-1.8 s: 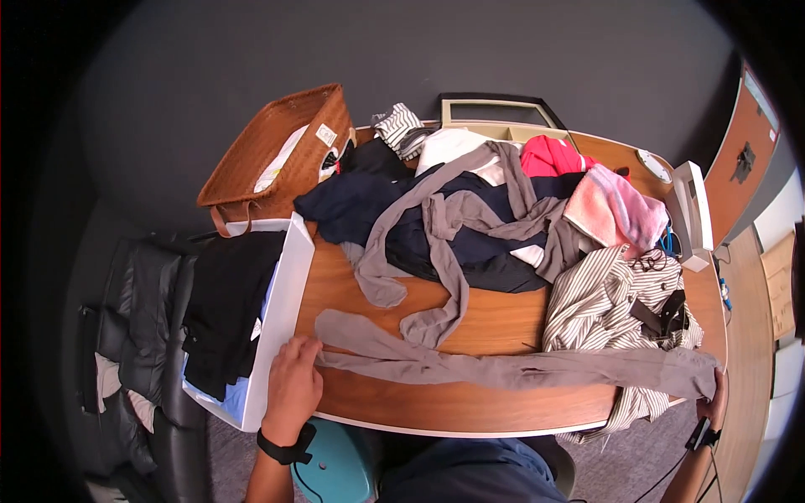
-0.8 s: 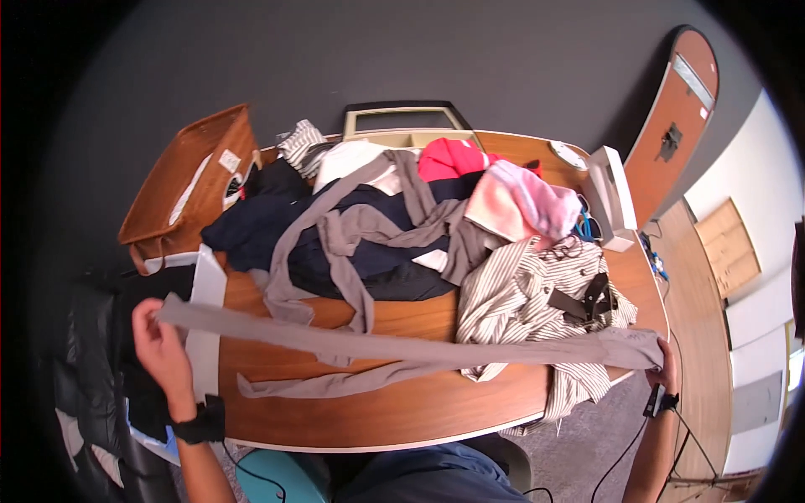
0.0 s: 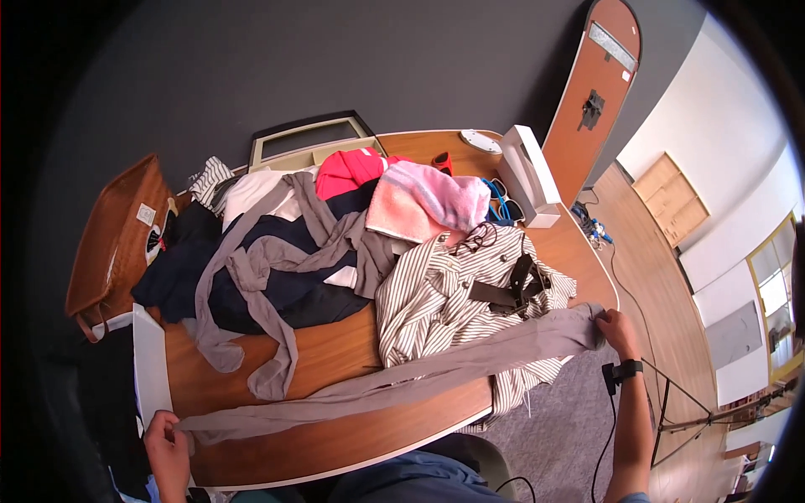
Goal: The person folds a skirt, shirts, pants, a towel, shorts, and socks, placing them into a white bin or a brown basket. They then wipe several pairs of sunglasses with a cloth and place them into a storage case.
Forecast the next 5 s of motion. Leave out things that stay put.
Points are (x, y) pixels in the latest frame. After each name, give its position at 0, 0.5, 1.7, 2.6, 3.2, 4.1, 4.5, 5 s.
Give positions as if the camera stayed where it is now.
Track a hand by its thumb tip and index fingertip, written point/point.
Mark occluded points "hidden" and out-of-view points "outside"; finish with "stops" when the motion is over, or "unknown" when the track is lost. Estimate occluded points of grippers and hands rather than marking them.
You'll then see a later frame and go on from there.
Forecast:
gray tights: (409, 381) (400, 387) (398, 386) (429, 385) (382, 421) (369, 435) (276, 458) (331, 442)
left hand: (174, 434)/(173, 427) (204, 466)/(200, 456) (205, 466)/(207, 457) (214, 404)/(211, 385) (204, 475)/(201, 464) (216, 441)/(211, 426) (221, 440)/(226, 438) (242, 454)/(231, 436)
right hand: (598, 319)/(606, 320) (603, 313)/(600, 314) (618, 305)/(608, 303) (611, 321)/(606, 315) (616, 329)/(612, 309) (459, 388)/(450, 283) (271, 475)/(241, 442) (437, 405)/(451, 393)

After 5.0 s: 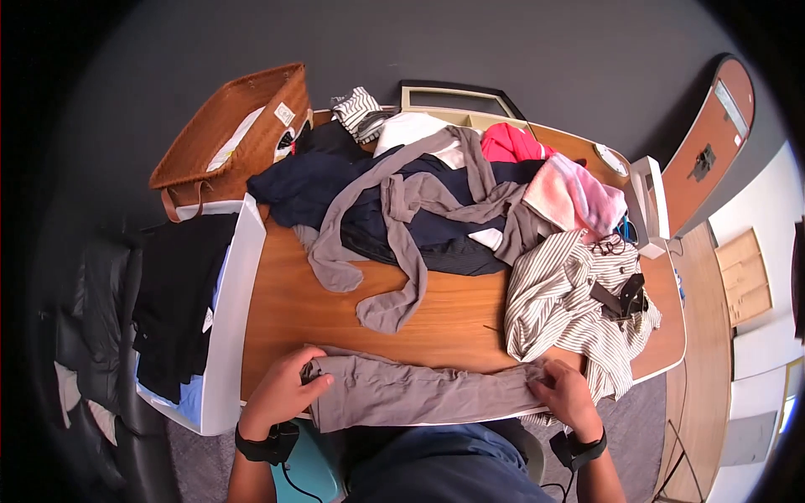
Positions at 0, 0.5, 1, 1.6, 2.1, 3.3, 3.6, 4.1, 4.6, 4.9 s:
gray tights: (428, 392) (417, 367) (402, 363) (402, 348) (404, 346) (225, 172) hidden hidden hidden hidden
gray tights: (440, 200) (440, 200) (440, 200) (440, 200) (440, 200) (440, 200) (440, 200) (455, 209) (467, 203) (402, 247)
left hand: (329, 381)/(321, 359) (360, 366)/(367, 352) (361, 376)/(349, 345) (369, 369)/(375, 346) (380, 352)/(379, 293) (211, 148)/(215, 128) (297, 118)/(295, 116) (417, 169)/(416, 165) (364, 213)/(366, 195) (188, 264)/(199, 251)
right hand: (536, 383)/(550, 376) (470, 367)/(469, 311) (460, 349)/(471, 306) (390, 422)/(364, 373) (416, 346)/(400, 323) (399, 351)/(384, 346) (398, 360)/(382, 354) (401, 353)/(385, 349) (423, 301)/(410, 290) (450, 282)/(443, 275)

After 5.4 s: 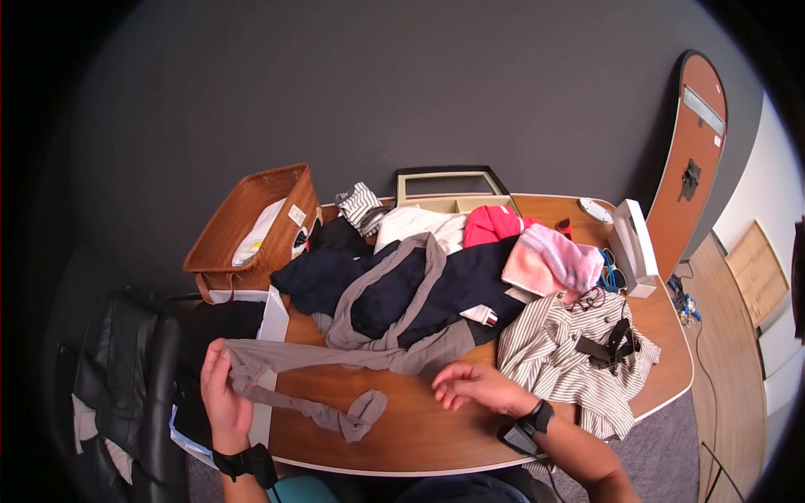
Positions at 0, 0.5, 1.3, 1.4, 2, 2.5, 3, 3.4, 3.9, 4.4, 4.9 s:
gray tights: (358, 358) (353, 363) (510, 238) (508, 264) (447, 375) (508, 412) (513, 403) (510, 398) (495, 373) (474, 339) (470, 340)
left hand: (222, 351)/(226, 340) (241, 347)/(235, 335) (369, 335)/(380, 325) (355, 344)/(367, 333) (260, 371)/(263, 358) (305, 398)/(299, 400) (414, 391)/(407, 370) (427, 379)/(421, 379) (368, 366)/(370, 350) (305, 301)/(305, 291) (306, 287)/(288, 294)
right hand: (446, 389)/(435, 386) (464, 357)/(456, 340) (735, 116)/(719, 70) (741, 142)/(730, 102) (710, 340)/(709, 326) (677, 368)/(680, 351) (660, 351)/(661, 340) (670, 336)/(667, 339) (660, 340)/(657, 340) stops

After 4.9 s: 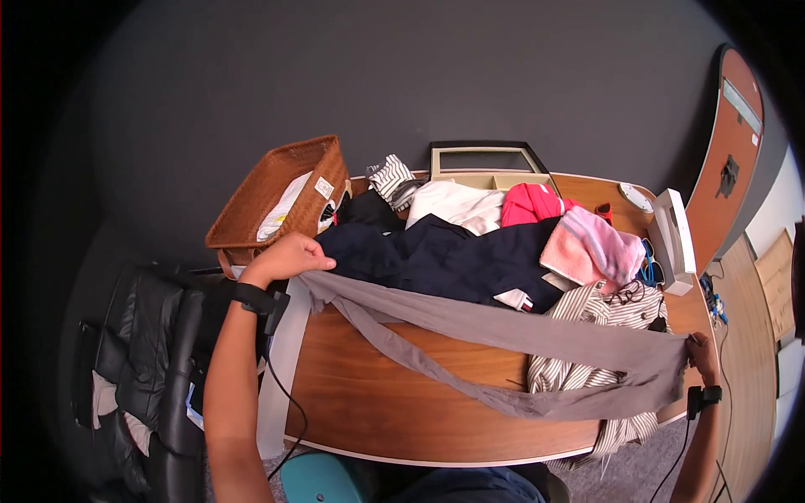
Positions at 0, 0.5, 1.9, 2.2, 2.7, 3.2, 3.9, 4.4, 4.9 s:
gray tights: (503, 327) (503, 323) (553, 340) (550, 340) (539, 340) (563, 337) (541, 344) (539, 340) (546, 340)
left hand: (331, 263)/(313, 270) (325, 243)/(315, 258) (330, 358)/(345, 341) (318, 361)/(323, 352) (309, 382)/(316, 370) (320, 369)/(320, 367) (311, 373)/(314, 369) (346, 368)/(341, 367) (307, 342)/(310, 333)
right hand: (689, 340)/(685, 345) (701, 331)/(700, 321) (703, 347)/(708, 341) (691, 380)/(695, 359) (708, 377)/(712, 366) (711, 367)/(713, 356) (715, 382)/(716, 372) (712, 387)/(715, 373) (728, 383)/(732, 370)

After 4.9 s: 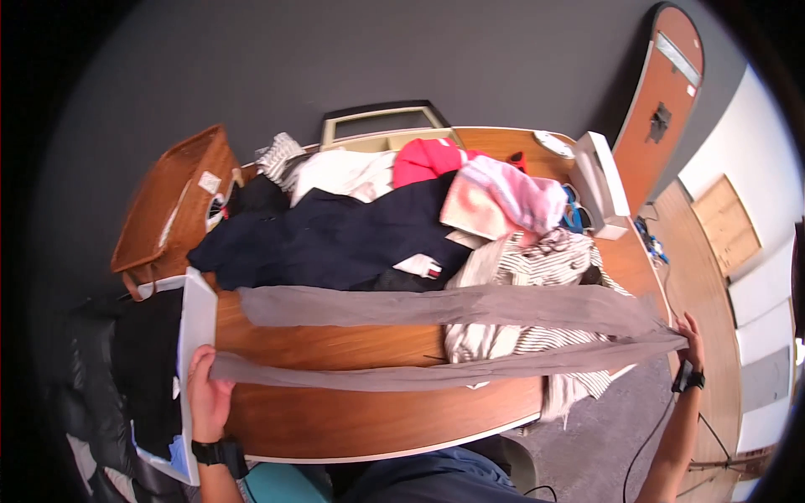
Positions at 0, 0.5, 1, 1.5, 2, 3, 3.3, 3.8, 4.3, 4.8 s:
gray tights: (459, 308) (453, 310) (442, 311) (443, 309) (443, 313) (490, 308) (480, 311) (394, 404) (238, 428) (388, 380)
left hand: (209, 354)/(210, 343) (225, 352)/(227, 354) (198, 303)/(201, 297) (226, 292)/(225, 284) (264, 301)/(252, 296) (258, 319)/(257, 309) (219, 308)/(228, 306) (119, 336)/(124, 318) unknown
right hand: (683, 326)/(685, 312) (667, 326)/(665, 320) (684, 292)/(678, 297) (675, 295)/(669, 301) (658, 309)/(659, 306) (651, 320)/(656, 318) (665, 308)/(663, 300) (727, 222)/(708, 194) (536, 316)/(522, 254) (541, 379)/(548, 335)

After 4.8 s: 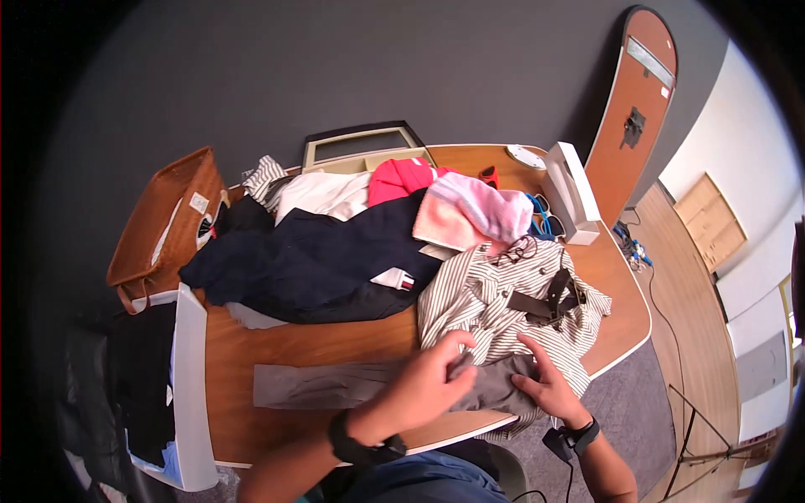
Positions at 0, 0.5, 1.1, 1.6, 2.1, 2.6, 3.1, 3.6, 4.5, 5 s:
gray tights: (365, 384) (406, 390) (321, 396) (328, 400) (333, 397) (334, 395) (285, 399) (307, 398) (198, 310) hidden
left hand: (474, 372)/(475, 347) (372, 379)/(375, 365) (281, 385)/(309, 384) (282, 387)/(257, 357) (280, 380)/(270, 367) (279, 379)/(263, 363) (277, 372)/(273, 360) (290, 396)/(278, 366) (174, 299)/(161, 249) unknown
right hand: (514, 380)/(519, 338) (501, 395)/(509, 342) (337, 405)/(320, 331) (383, 403)/(397, 353) (396, 397)/(391, 353) (396, 397)/(396, 350) (299, 421)/(279, 365) (324, 396)/(325, 355) (313, 367)/(300, 341) unknown

